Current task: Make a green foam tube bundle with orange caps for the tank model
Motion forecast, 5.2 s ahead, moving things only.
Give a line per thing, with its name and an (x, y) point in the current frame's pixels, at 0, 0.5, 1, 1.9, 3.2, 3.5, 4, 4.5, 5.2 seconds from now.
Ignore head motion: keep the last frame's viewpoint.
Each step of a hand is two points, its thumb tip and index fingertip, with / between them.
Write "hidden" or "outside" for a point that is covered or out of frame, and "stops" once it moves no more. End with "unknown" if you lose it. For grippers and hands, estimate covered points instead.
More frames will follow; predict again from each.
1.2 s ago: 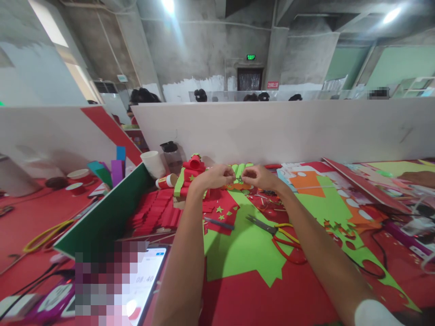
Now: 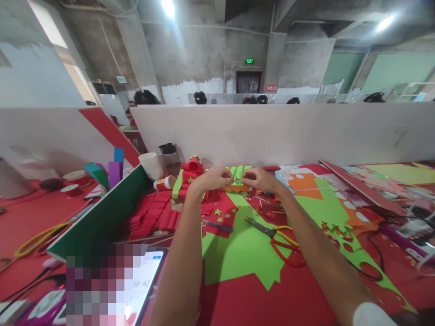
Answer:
blue hot glue gun: hidden hidden hidden (277, 195) (277, 176) (277, 173) (276, 168) (279, 173) (264, 188)
left hand: (232, 184)/(231, 186) (233, 184)/(229, 187) (234, 182)/(231, 184) (228, 193)/(228, 196) (226, 197)/(225, 200) (226, 197)/(226, 199) (230, 189)/(230, 191) (231, 187)/(230, 189) (234, 189)/(234, 192)
right hand: (242, 182)/(243, 185) (236, 186)/(235, 181) (237, 182)/(234, 179) (273, 183)/(276, 185) (280, 184)/(281, 183) (278, 184)/(277, 180) (280, 183)/(277, 179) (278, 183)/(278, 192) (262, 194)/(262, 196)

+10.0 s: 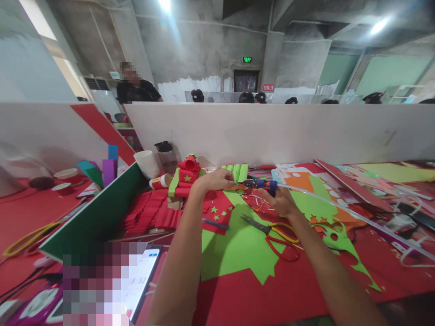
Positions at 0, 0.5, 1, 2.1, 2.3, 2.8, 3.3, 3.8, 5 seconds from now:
blue hot glue gun: (264, 184) (269, 179) (265, 182) (267, 184) (265, 183) (268, 183) (269, 177) (266, 183) (263, 185)
right hand: (260, 190)/(264, 197) (265, 184)/(269, 194) (261, 189)/(268, 198) (271, 184)/(267, 186) (273, 182)/(268, 179) (281, 175)/(267, 174) (269, 183)/(274, 194) (263, 186)/(265, 194) (260, 189)/(263, 192)

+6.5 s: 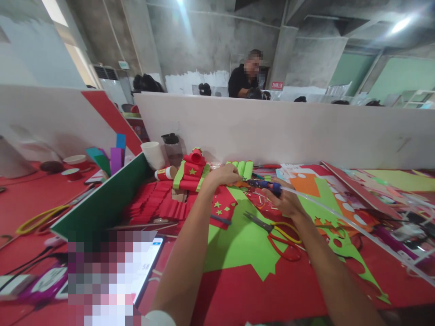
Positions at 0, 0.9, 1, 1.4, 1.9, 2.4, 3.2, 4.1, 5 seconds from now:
blue hot glue gun: (266, 185) (268, 183) (269, 183) (268, 183) (268, 182) (271, 182) (271, 181) (274, 180) (271, 182)
right hand: (263, 190)/(270, 192) (265, 188)/(274, 191) (265, 188)/(274, 191) (264, 189)/(273, 191) (265, 187)/(273, 190) (268, 187)/(274, 191) stops

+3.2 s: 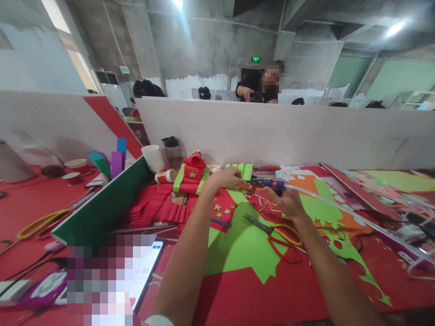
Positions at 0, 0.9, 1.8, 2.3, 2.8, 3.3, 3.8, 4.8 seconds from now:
blue hot glue gun: (270, 183) (273, 182) (270, 184) (274, 179) (280, 176) (288, 174) (287, 173) (275, 193)
right hand: (266, 188)/(272, 191) (270, 187)/(272, 193) (268, 189)/(272, 196) (270, 186)/(274, 194) (278, 180)/(283, 193) (294, 181)/(281, 186) (280, 186)/(282, 185) (273, 197)/(276, 195)

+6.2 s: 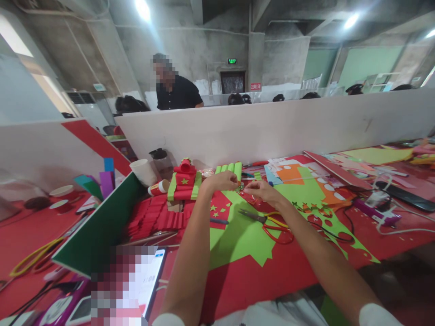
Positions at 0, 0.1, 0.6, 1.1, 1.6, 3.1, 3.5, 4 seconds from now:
small green foam star: (241, 187) (241, 187) (238, 185) (242, 186) (243, 188) (234, 192) (231, 192) (229, 194)
left hand: (235, 188)/(235, 190) (235, 187)/(234, 189) (232, 184)/(231, 186) (236, 187)/(235, 189) (237, 188)/(237, 190) (227, 195)/(228, 196) (226, 194)/(226, 196) (223, 195)/(224, 196)
right hand: (243, 192)/(245, 193) (244, 193)/(245, 194) (252, 210)/(253, 211) (247, 189)/(246, 190) (246, 190)/(247, 191) (251, 201)/(258, 206) (250, 206)/(254, 208) (250, 207)/(256, 210)

